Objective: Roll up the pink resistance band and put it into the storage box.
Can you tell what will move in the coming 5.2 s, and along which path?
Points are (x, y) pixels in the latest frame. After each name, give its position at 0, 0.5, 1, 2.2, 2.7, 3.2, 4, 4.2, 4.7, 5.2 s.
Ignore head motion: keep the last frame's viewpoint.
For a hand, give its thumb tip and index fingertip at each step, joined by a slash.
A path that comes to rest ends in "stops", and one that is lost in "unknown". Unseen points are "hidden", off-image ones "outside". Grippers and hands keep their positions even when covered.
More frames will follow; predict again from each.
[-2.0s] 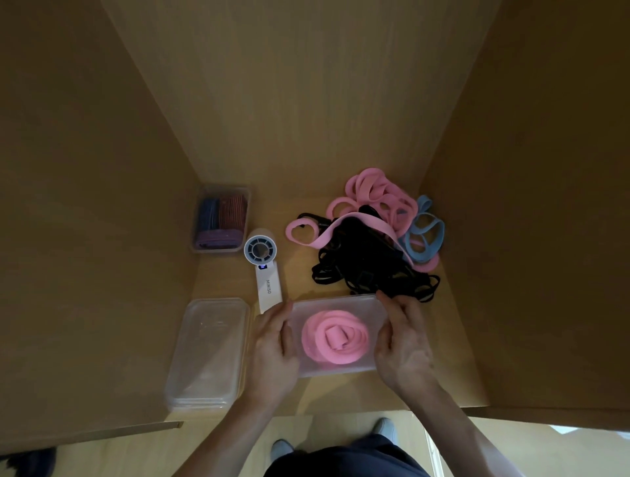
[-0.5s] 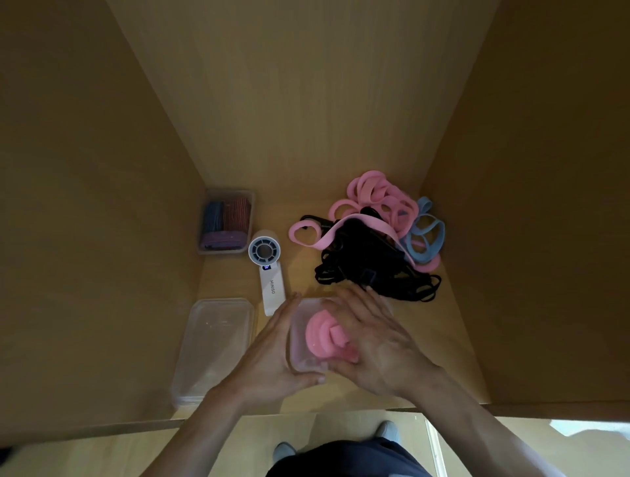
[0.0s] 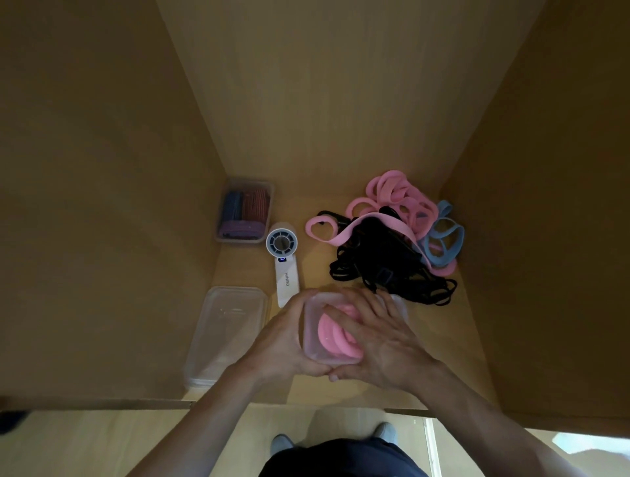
clear box with coiled pink bands: (345, 329) (347, 330) (350, 322) (354, 298) (344, 278) (285, 260) (245, 196) (237, 185) (240, 197) (241, 197)
left hand: (337, 370)/(331, 296) (340, 378)/(332, 288) (346, 366)/(317, 276) (346, 346)/(333, 267) (309, 261)/(308, 230) (243, 252)/(251, 243) (231, 232)/(224, 227) (222, 275)/(207, 266) (199, 331)/(211, 309) (247, 298)/(251, 290)
right hand: (329, 377)/(326, 302) (334, 382)/(328, 299) (339, 378)/(331, 290) (342, 347)/(337, 258) (321, 325)/(323, 245) (334, 225)/(325, 230) (274, 185)/(270, 188) (260, 170)/(258, 177) (259, 187)/(262, 197) (312, 227)/(306, 226)

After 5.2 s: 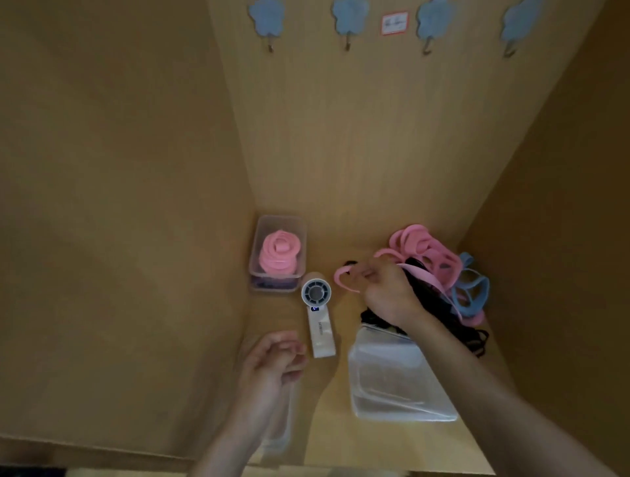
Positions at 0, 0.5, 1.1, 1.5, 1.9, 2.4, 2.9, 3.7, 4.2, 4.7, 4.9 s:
pink resistance band with loop handles: (415, 270) (415, 270) (415, 270) (415, 270) (415, 270) (415, 270) (415, 270) (415, 270) (411, 269) (432, 219) (440, 186)
left hand: (298, 350)/(300, 342) (376, 338)/(391, 334) (307, 260)/(286, 230) (305, 261)/(284, 233) (306, 260)/(284, 229) (333, 283)/(316, 256) (395, 360)/(393, 325) (354, 353)/(372, 341) (352, 341)/(364, 324) (352, 315)/(365, 303) (381, 267)/(366, 232)
right hand: (353, 280)/(350, 279) (464, 360)/(456, 344) (376, 343)/(366, 314) (364, 331)/(355, 300) (374, 314)/(367, 284) (409, 326)/(405, 300) (445, 361)/(437, 339) (440, 357)/(433, 353) (427, 272)/(438, 268) (438, 215)/(446, 219) (451, 183)/(452, 186)

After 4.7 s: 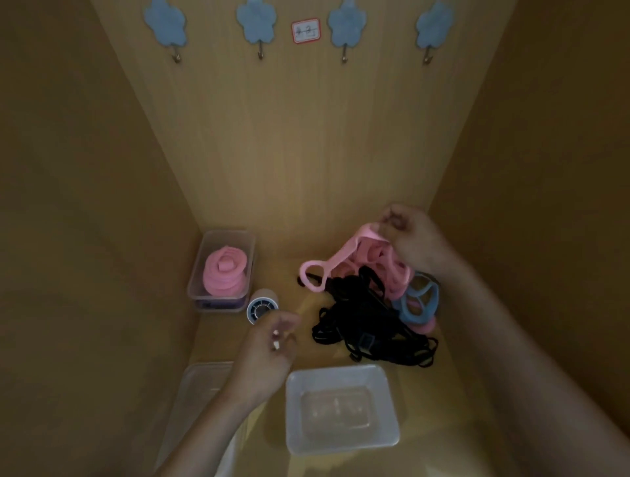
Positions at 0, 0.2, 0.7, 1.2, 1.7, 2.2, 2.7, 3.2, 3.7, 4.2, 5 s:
pink resistance band with loop handles: (366, 231) (363, 201) (416, 169) (383, 222) (328, 294) (343, 291) (375, 259) (354, 311) (376, 298) (361, 293) (339, 294)
left hand: (290, 338)/(302, 324) (318, 284)/(302, 248) (393, 299)/(401, 299) (325, 271)/(312, 285) (334, 291)/(357, 289) (337, 314)/(373, 307) (343, 322)/(381, 322) (355, 305)/(383, 306) (324, 313)/(326, 312) (301, 290)/(302, 262) (340, 269)/(337, 266)
right hand: (374, 227)/(379, 231) (374, 197)/(374, 200) (434, 157)/(432, 170) (444, 213)/(424, 209) (340, 278)/(338, 269) (379, 275)/(365, 247) (422, 265)/(410, 221) (372, 298)/(356, 273) (430, 298)/(432, 280) (434, 287)/(420, 270) (357, 276)/(346, 259)

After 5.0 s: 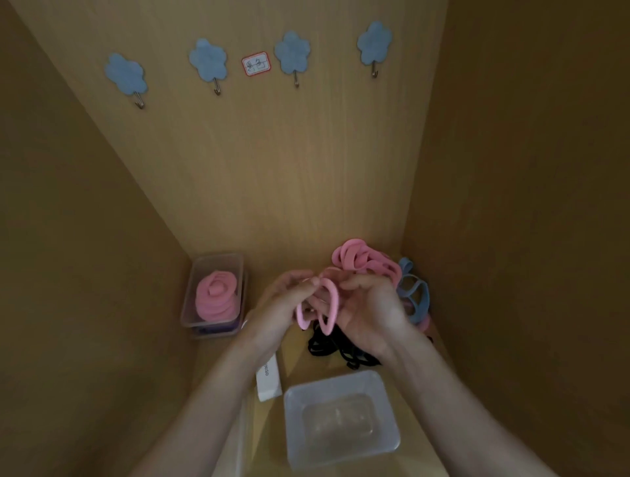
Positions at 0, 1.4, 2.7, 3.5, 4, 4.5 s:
pink resistance band with loop handles: (320, 306) (287, 297) (344, 304) (312, 290) (300, 314) (283, 276)
pink resistance band with loop handles: (356, 255) (362, 219) (343, 229) (337, 263) (321, 293) (332, 293)
left hand: (318, 281)/(316, 278) (286, 264)/(297, 256) (339, 278)/(347, 254) (309, 243)/(319, 236) (312, 257)/(322, 256) (292, 254)/(300, 240)
right hand: (334, 286)/(323, 271) (375, 194)/(372, 196) (357, 196)/(355, 189) (381, 265)/(394, 261) (321, 285)/(329, 283) (336, 289)/(346, 290)

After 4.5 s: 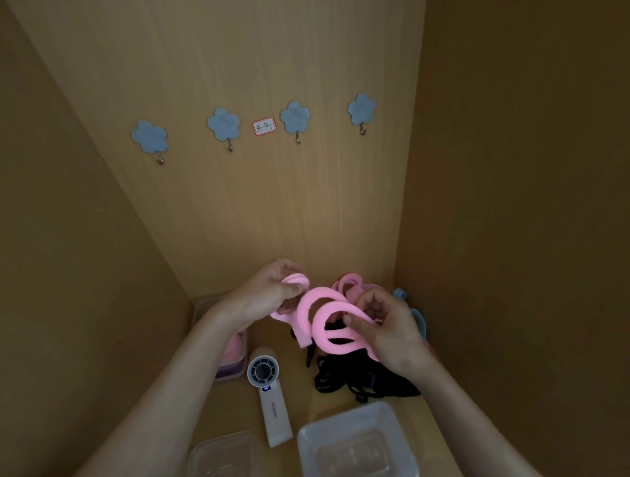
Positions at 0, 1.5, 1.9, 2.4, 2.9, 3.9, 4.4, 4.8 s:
pink resistance band with loop handles: (293, 310) (331, 327) (333, 341) (315, 320) (300, 329) (290, 322) (309, 287) (295, 264)
pink resistance band with loop handles: (341, 324) (347, 334) (336, 336) (318, 318) (304, 325) (293, 319) (313, 287) (300, 263)
pink resistance band with loop handles: hidden hidden hidden (364, 295) (364, 295) (367, 283) (352, 237) (358, 253)
left hand: (301, 288)/(308, 274) (346, 275)/(350, 293) (327, 301)/(340, 287) (300, 284)/(309, 272) (296, 307)/(297, 286) (288, 293)/(292, 278) (307, 257)/(310, 242) (294, 227)/(305, 212)
right hand: (345, 319)/(355, 318) (350, 311)/(345, 308) (320, 318)/(334, 312) (326, 358)/(328, 345) (341, 365)/(336, 353) (375, 245)/(373, 233) (384, 187)/(375, 176) (367, 180)/(349, 178)

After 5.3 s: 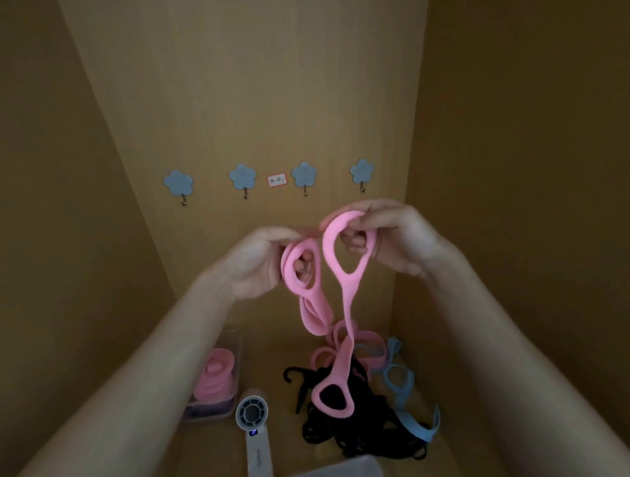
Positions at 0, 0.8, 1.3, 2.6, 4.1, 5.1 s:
pink resistance band with loop handles: (308, 288) (330, 281) (320, 296) (283, 286) (309, 352) (310, 349)
pink resistance band with loop handles: (312, 288) (328, 278) (319, 292) (285, 282) (310, 350) (312, 347)
pink resistance band with loop handles: (348, 313) (324, 299) (310, 305) (308, 316) (312, 346) (313, 345)
left hand: (310, 236)/(323, 244) (327, 233)/(342, 223) (319, 238)/(339, 227) (295, 247)/(314, 238) (302, 320)/(316, 291) (291, 328)/(301, 313)
right hand: (350, 231)/(322, 227) (352, 361)/(344, 397) (312, 370)/(288, 408) (336, 393)/(314, 398) (307, 322)/(303, 306) (344, 376)/(325, 360)

